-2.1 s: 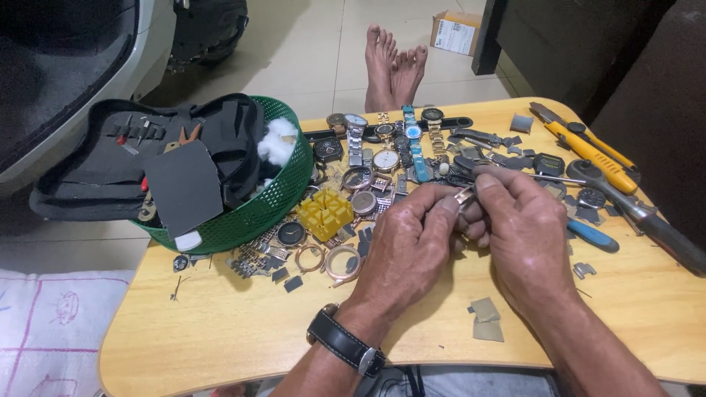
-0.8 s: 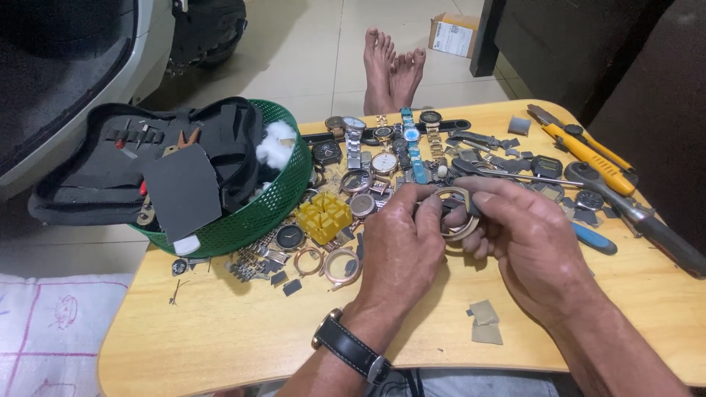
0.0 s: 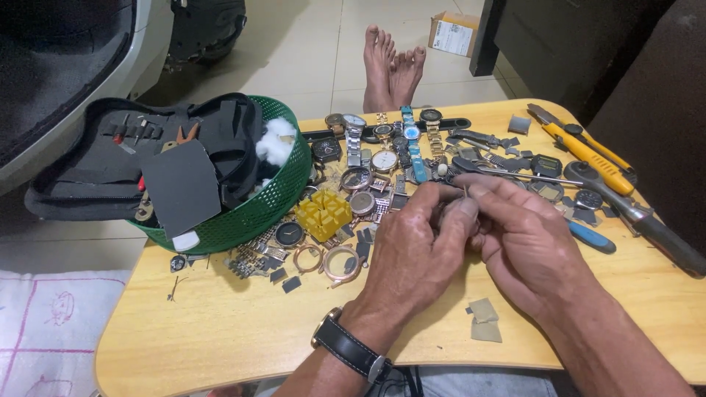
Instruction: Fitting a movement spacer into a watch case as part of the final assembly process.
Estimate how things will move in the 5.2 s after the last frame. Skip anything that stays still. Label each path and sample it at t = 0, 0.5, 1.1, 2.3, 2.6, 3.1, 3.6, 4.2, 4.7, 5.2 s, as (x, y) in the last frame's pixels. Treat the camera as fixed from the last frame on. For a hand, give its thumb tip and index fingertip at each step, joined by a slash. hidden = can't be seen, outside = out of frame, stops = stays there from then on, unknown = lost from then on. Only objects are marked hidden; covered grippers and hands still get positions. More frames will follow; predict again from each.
round metal watch case: (460, 210) (462, 207) (461, 211) (464, 211) (456, 212) (450, 205) (440, 210) (448, 213) stops
left hand: (468, 210)/(465, 206) (460, 208)/(465, 207) (453, 212)/(444, 176) (457, 216)/(456, 190) (464, 218)/(463, 195) (450, 201)/(447, 189) (430, 195)/(443, 195) (434, 202)/(432, 188) (434, 201)/(435, 197) (436, 201)/(434, 191)
right hand: (482, 193)/(458, 178) (481, 191)/(465, 174) (481, 184)/(465, 178) (484, 185)/(462, 178) (480, 195)/(459, 178) (469, 192)/(456, 183) (455, 199)/(456, 192) (468, 203)/(460, 181) stops

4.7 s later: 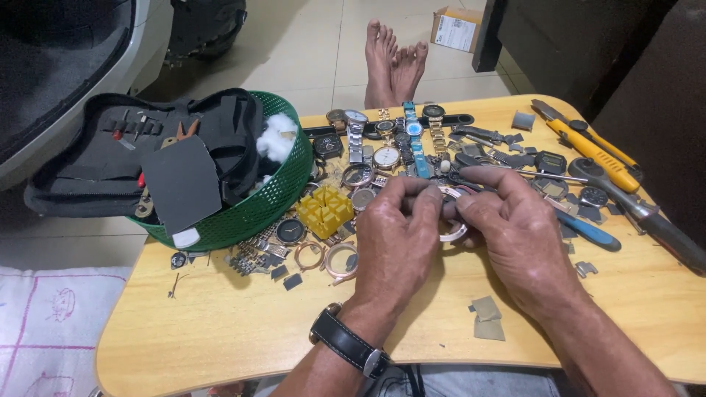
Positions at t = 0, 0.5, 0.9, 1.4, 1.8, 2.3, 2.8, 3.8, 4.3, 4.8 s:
round metal watch case: (448, 214) (451, 215) (463, 219) (460, 206) (446, 210) (468, 220) (463, 219) (448, 213) (468, 226) (441, 205)
left hand: (436, 198)/(438, 194) (438, 198)/(437, 188) (447, 205)/(456, 196) (438, 201)/(444, 183) (428, 197)/(436, 185) (450, 207)/(450, 193) (444, 205)/(453, 196) (431, 198)/(438, 198) (449, 206)/(457, 205) (427, 193)/(431, 176)
right hand: (467, 201)/(466, 171) (467, 198)/(464, 177) (474, 192)/(467, 185) (480, 187)/(472, 188) (467, 201)/(456, 184) (479, 191)/(469, 174) (473, 194)/(469, 181) (471, 197)/(471, 172) (476, 192)/(470, 178) (462, 204)/(464, 185)

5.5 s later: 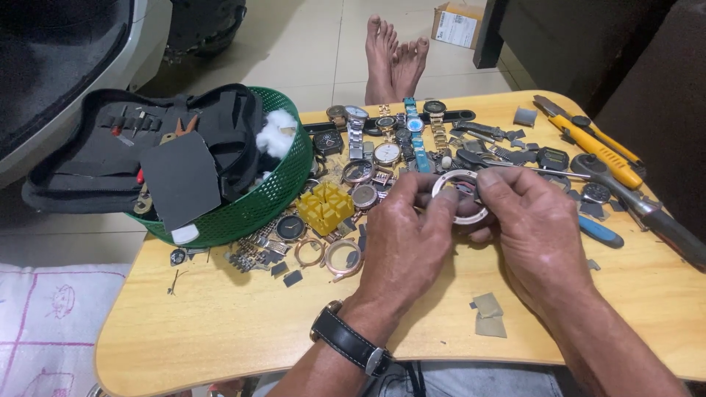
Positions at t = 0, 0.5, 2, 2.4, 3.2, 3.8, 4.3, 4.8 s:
round metal watch case: (461, 197) (468, 225) (474, 229) (462, 214) (469, 225) (466, 217) (451, 210) (447, 204)
left hand: (450, 198)/(446, 189) (451, 199)/(462, 203) (461, 207)/(468, 205) (443, 202)/(448, 196) (453, 203)/(460, 209) (447, 204)/(456, 200) (432, 197)/(441, 196) (435, 194)/(438, 184)
right hand: (486, 179)/(474, 179) (471, 190)/(469, 197) (480, 187)/(472, 181) (480, 191)/(475, 174) (474, 192)/(469, 178) (477, 189)/(469, 184) (472, 194)/(475, 167) (473, 194)/(471, 186)

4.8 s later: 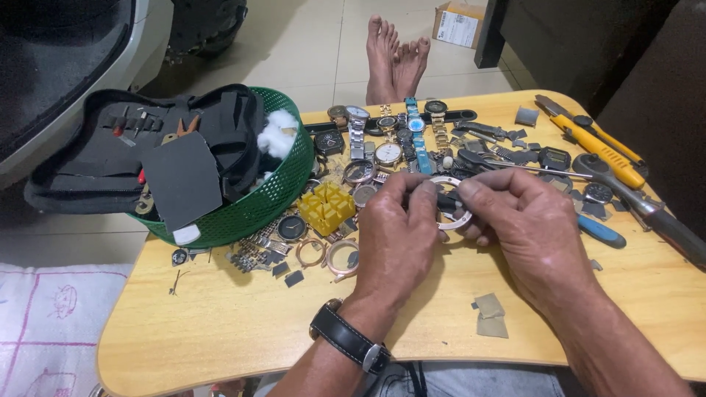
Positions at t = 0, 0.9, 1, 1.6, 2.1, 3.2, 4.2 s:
round metal watch case: (447, 203) (448, 204) (447, 204) (466, 218) (460, 214) (449, 205) (465, 216)
left hand: (435, 193)/(437, 182) (433, 193)/(437, 186) (433, 193)/(437, 188) (446, 200)/(456, 198) (443, 199)/(451, 199) (436, 192)/(441, 190) (453, 201)/(450, 169)
right hand: (472, 192)/(471, 185) (505, 180)/(499, 187) (493, 190)/(492, 184) (478, 195)/(471, 185) (479, 200)/(470, 178) (484, 194)/(474, 178) (475, 189)/(468, 194)

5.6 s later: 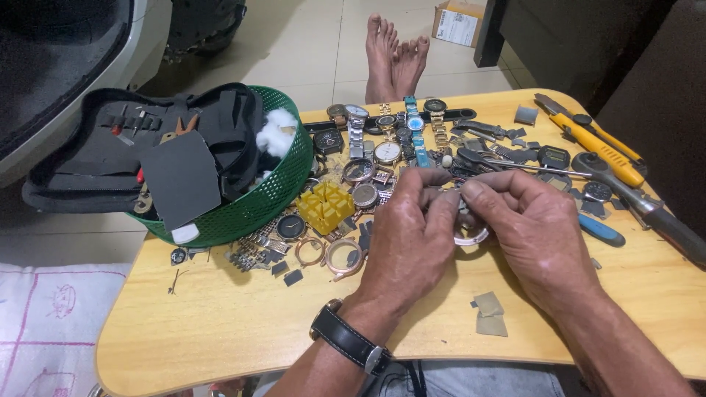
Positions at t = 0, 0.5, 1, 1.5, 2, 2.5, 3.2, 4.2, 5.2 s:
round metal watch case: (468, 219) (466, 220) (464, 223) (446, 196) (462, 208) (458, 203) (464, 207) (457, 210) (456, 216)
left hand: (451, 199)/(447, 176) (451, 196)/(457, 199) (449, 199)/(455, 202) (430, 192)/(432, 167) (445, 198)/(455, 183) (442, 196)/(450, 178) (459, 200)/(456, 198) (454, 200)/(458, 196) (448, 201)/(456, 198)
right hand: (477, 194)/(469, 189) (478, 194)/(474, 183) (476, 198)/(477, 176) (476, 202)/(474, 176) (482, 192)/(476, 184) (480, 195)/(476, 189) (483, 189)/(478, 191) (484, 195)/(475, 194) (488, 186)/(479, 210)

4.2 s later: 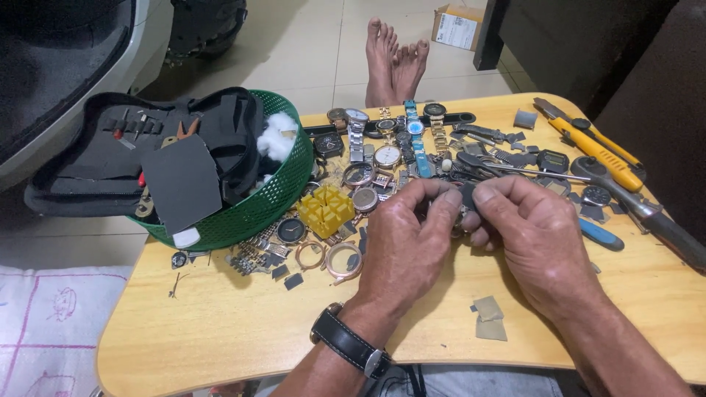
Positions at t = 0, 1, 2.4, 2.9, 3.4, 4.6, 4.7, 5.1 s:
round metal watch case: (457, 214) (455, 220) (459, 208) (464, 211) (466, 212) (463, 200) (453, 193) (465, 207)
left hand: (454, 203)/(457, 199) (448, 205)/(456, 201) (445, 201)/(452, 185) (449, 203)/(460, 192) (451, 201)/(463, 191) (455, 200)/(455, 173) (442, 195)/(435, 158) (463, 216)/(457, 193)
right hand: (484, 198)/(474, 197) (487, 189)/(478, 213) (485, 198)/(483, 192) (488, 200)/(486, 194) stops

